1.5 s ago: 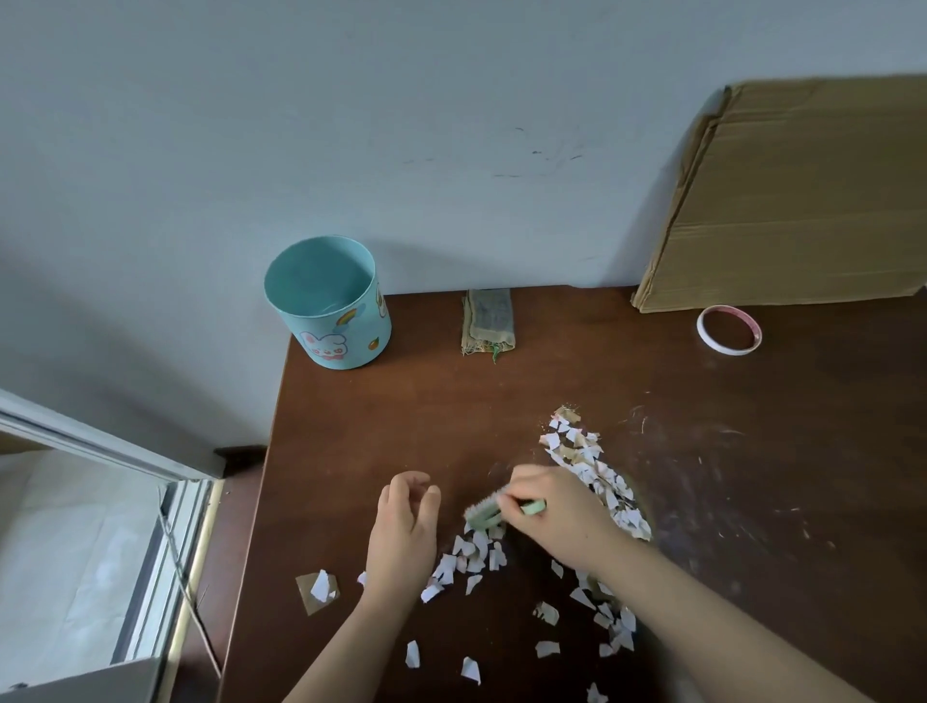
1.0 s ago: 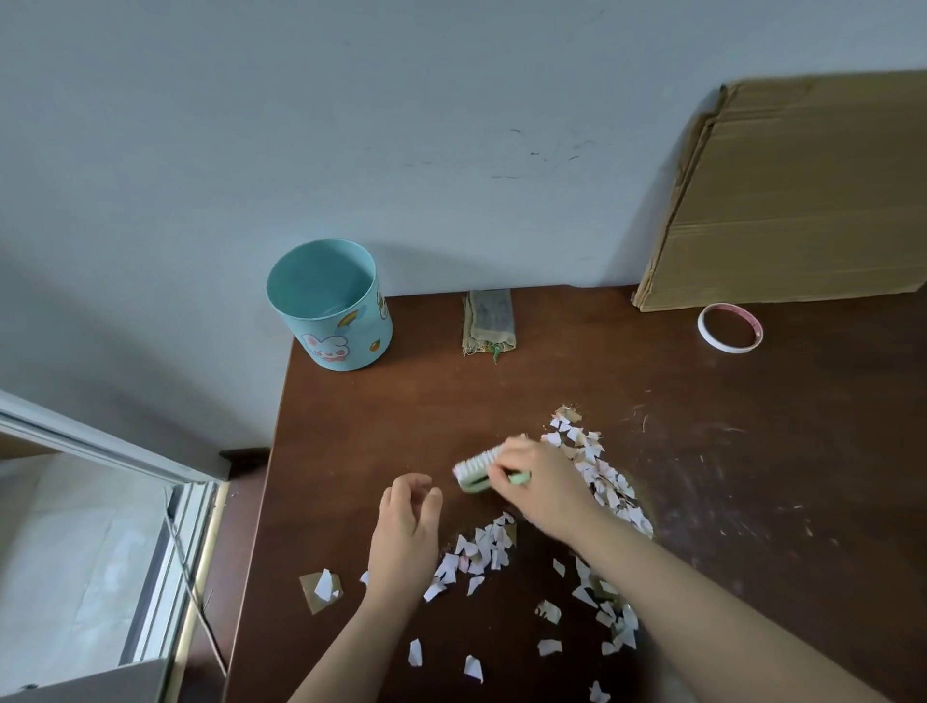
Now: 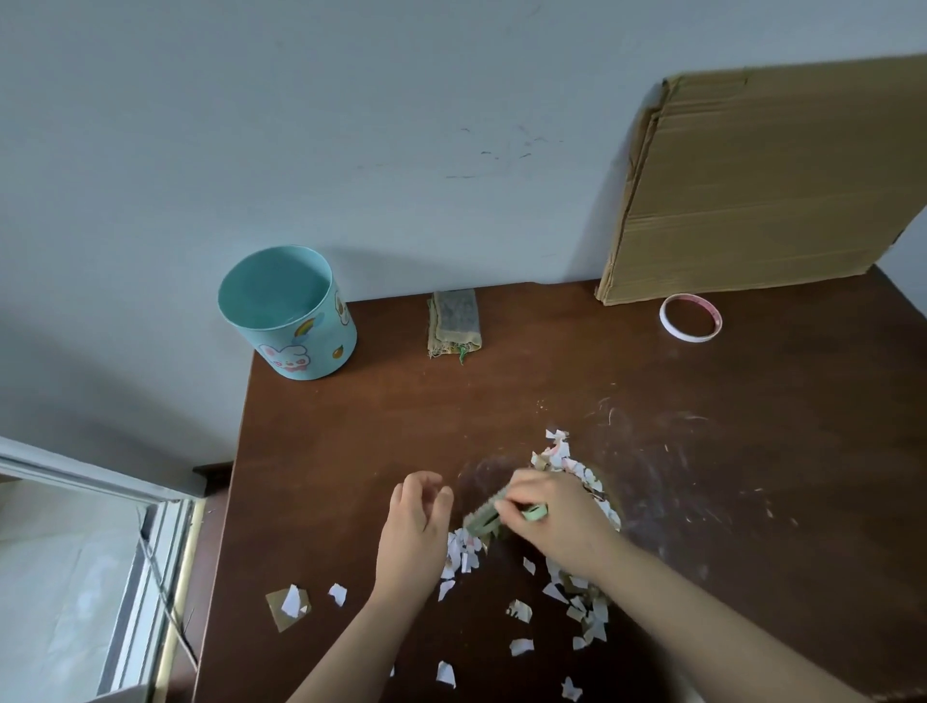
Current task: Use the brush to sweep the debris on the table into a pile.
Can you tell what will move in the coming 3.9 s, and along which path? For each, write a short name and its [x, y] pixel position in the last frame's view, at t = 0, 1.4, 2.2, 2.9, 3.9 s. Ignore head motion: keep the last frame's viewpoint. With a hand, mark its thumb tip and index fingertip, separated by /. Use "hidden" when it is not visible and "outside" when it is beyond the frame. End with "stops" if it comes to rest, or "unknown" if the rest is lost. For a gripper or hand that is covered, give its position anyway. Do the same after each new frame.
light green hand brush: [494, 513] [500, 478] [531, 488] [530, 486] [607, 387]
left hand: [444, 484]/[446, 478] [454, 476]/[456, 471] [495, 478]/[497, 473] [487, 487]/[490, 482] [487, 485]/[491, 482]
right hand: [497, 496]/[522, 527] [507, 460]/[517, 489] [539, 468]/[550, 498] [534, 468]/[547, 495] [616, 381]/[620, 403]

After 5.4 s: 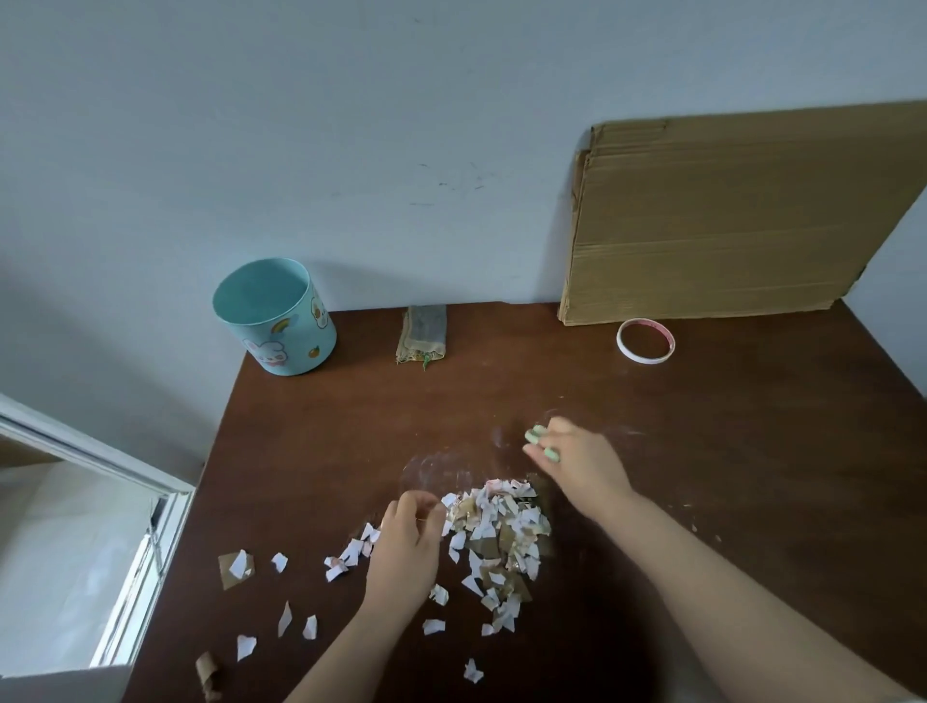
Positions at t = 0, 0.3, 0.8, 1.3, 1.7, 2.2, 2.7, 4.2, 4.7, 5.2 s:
light green hand brush: [539, 439] [479, 492] [490, 495] [367, 520] [451, 504] [527, 473] [541, 511] [558, 499] [603, 503] [605, 508]
pile of paper and cardboard scraps: [495, 536] [471, 569] [410, 608] [336, 644] [293, 680] [286, 666] [294, 620] stops
left hand: [437, 499]/[441, 498] [432, 498]/[434, 496] [407, 532]/[410, 529] [358, 543]/[363, 538] [351, 540]/[356, 537] [371, 533]/[378, 533] [422, 535]/[426, 535] [435, 528]/[437, 526] [453, 526]/[457, 522] [473, 522]/[475, 523]
right hand: [525, 436]/[531, 441] [461, 489]/[472, 493] [468, 491]/[482, 499] [353, 517]/[375, 525] [438, 469]/[443, 496] [518, 461]/[526, 471] [526, 501]/[539, 504] [551, 459]/[566, 473] [597, 459]/[616, 474] [593, 466]/[616, 472]

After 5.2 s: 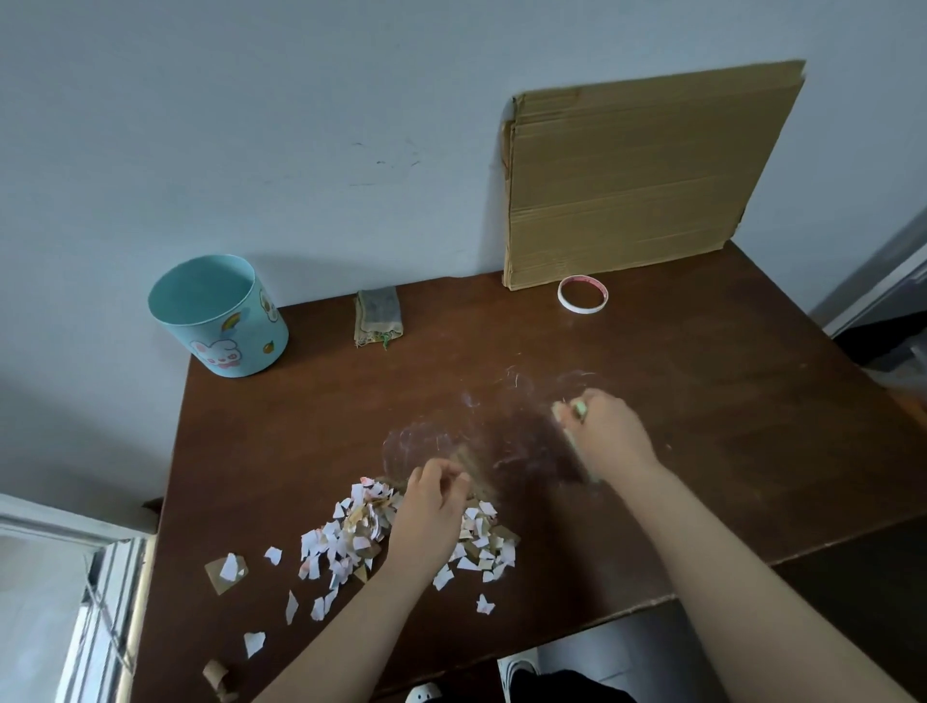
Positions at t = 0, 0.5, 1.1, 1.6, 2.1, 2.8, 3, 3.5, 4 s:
light green hand brush: [577, 433] [533, 442] [527, 453] [463, 445] [443, 435] [427, 436] [404, 438] [412, 439] [422, 449]
left hand: [463, 469]/[464, 471] [442, 475]/[442, 474] [426, 474]/[427, 474] [400, 470]/[402, 471] [379, 467]/[382, 468] [383, 472]/[386, 472] [377, 468]/[380, 469] [375, 470]/[378, 470] [389, 471]/[391, 471]
right hand: [561, 398]/[580, 402] [518, 406]/[533, 424] [507, 418]/[522, 437] [452, 412]/[464, 433] [430, 412]/[444, 432] [416, 437]/[433, 446] [395, 436]/[411, 444] [402, 440]/[417, 449] [413, 444]/[427, 460]

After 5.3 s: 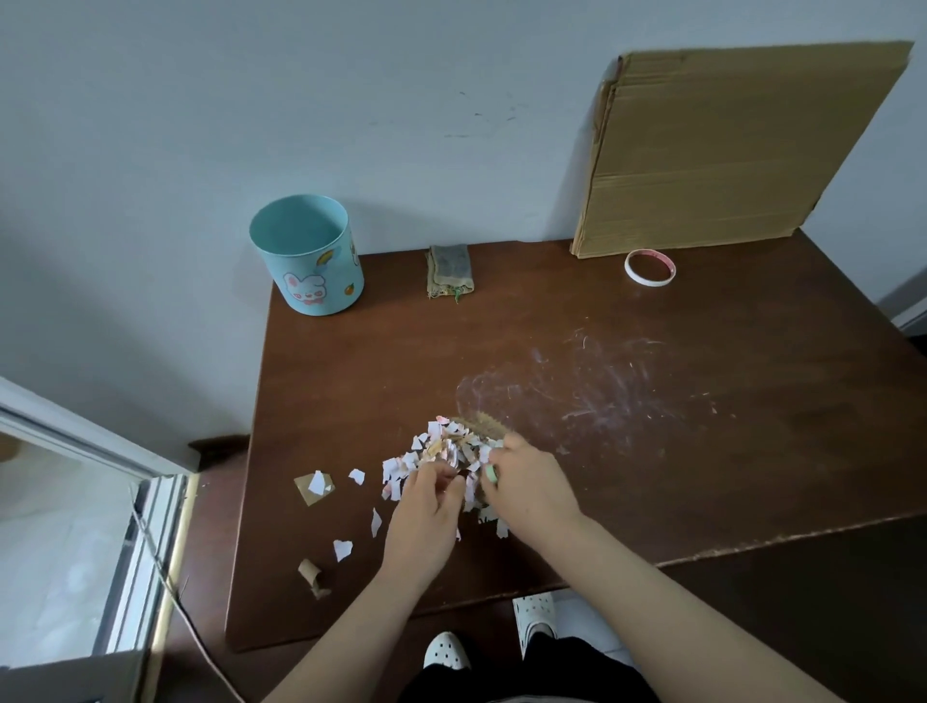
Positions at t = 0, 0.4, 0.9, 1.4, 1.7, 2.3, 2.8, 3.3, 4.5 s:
light green hand brush: [490, 473] [445, 453] [559, 518] [458, 470] [317, 473] [355, 477] [355, 536] [489, 468] [567, 425]
pile of paper and cardboard scraps: [449, 461] [416, 461] [409, 468] [414, 479] [399, 493] [409, 498] [421, 465] [436, 480] [433, 477]
left hand: [457, 473]/[460, 470] [430, 476]/[432, 479] [476, 486]/[476, 487] [387, 484]/[393, 480] [288, 492]/[301, 483] [290, 478]/[307, 474] [312, 480]/[327, 474] [396, 438]/[411, 445] [427, 433]/[446, 448]
right hand: [483, 460]/[488, 459] [440, 444]/[450, 467] [534, 488]/[544, 502] [446, 444]/[458, 471] [339, 458]/[322, 471] [398, 455]/[372, 464] [384, 499]/[365, 513] [493, 439]/[495, 460] [546, 372]/[548, 398]

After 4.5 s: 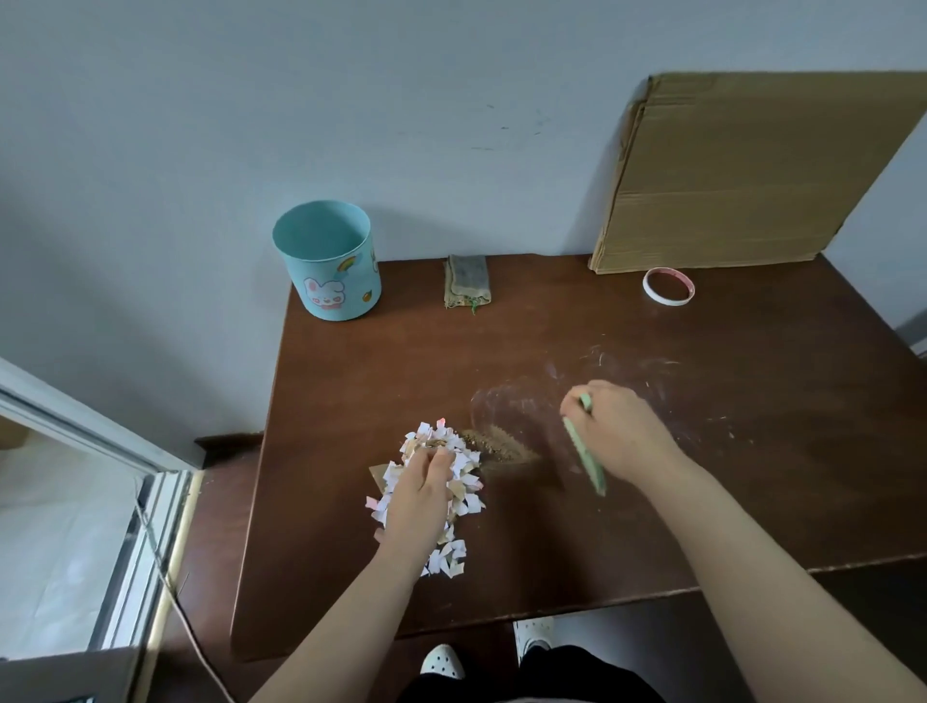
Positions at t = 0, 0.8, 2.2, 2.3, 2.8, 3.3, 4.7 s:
light green hand brush: [585, 446] [465, 447] [507, 354] [491, 376] [440, 382] [517, 368] [528, 401]
left hand: [442, 447]/[460, 463] [417, 441]/[437, 451] [433, 427]/[448, 438] [433, 427]/[449, 442] [422, 423]/[438, 439] [442, 411]/[460, 423] [460, 418]/[481, 435]
right hand: [565, 391]/[565, 417] [453, 426]/[459, 443] [510, 349]/[510, 355] [485, 370]/[488, 373] [439, 379]/[443, 383] [515, 364]/[514, 368] [526, 392]/[526, 405]

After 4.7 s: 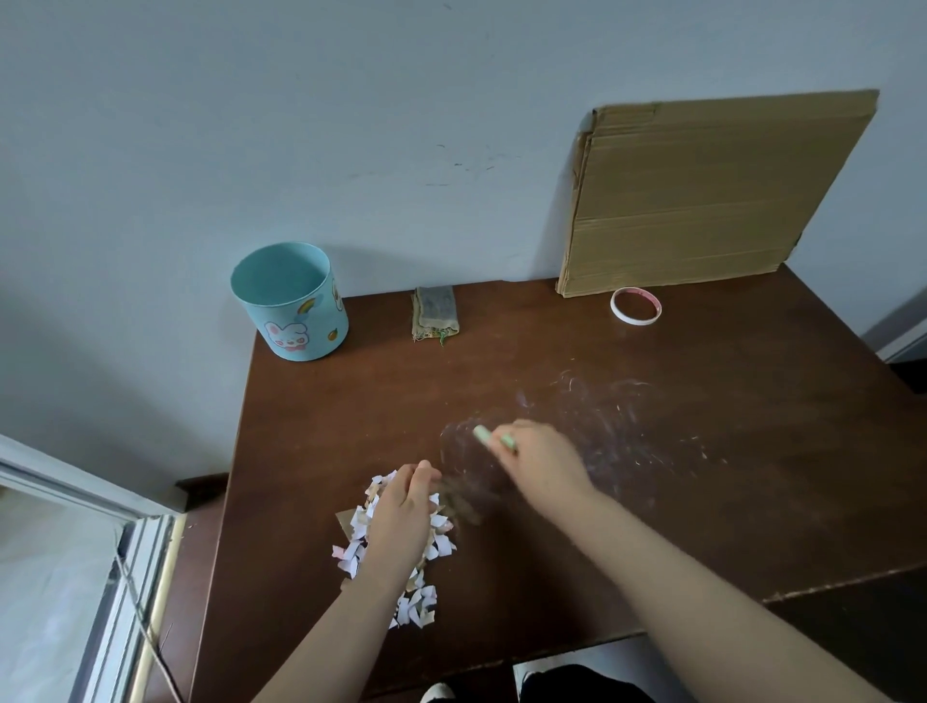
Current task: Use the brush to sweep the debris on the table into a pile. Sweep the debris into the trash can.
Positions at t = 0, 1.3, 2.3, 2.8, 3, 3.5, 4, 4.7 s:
light green hand brush: [491, 438] [528, 439] [435, 466] [429, 460] [431, 432] [417, 412] [383, 359] [399, 370]
teal trash can with bunny print: [291, 302] [291, 302] [291, 302] [291, 302] [291, 302] [291, 302] [291, 302] [313, 307]
left hand: [421, 460]/[444, 476] [406, 485]/[432, 496] [369, 488]/[396, 502] [354, 485]/[377, 504] [353, 479]/[380, 496] [370, 456]/[388, 466] [346, 329]/[326, 302] [317, 315]/[314, 320]
right hand: [488, 429]/[490, 441] [523, 428]/[529, 438] [430, 453]/[443, 481] [428, 448]/[440, 474] [426, 424]/[435, 435] [416, 403]/[421, 411] [375, 335]/[377, 344] [402, 344]/[399, 349]

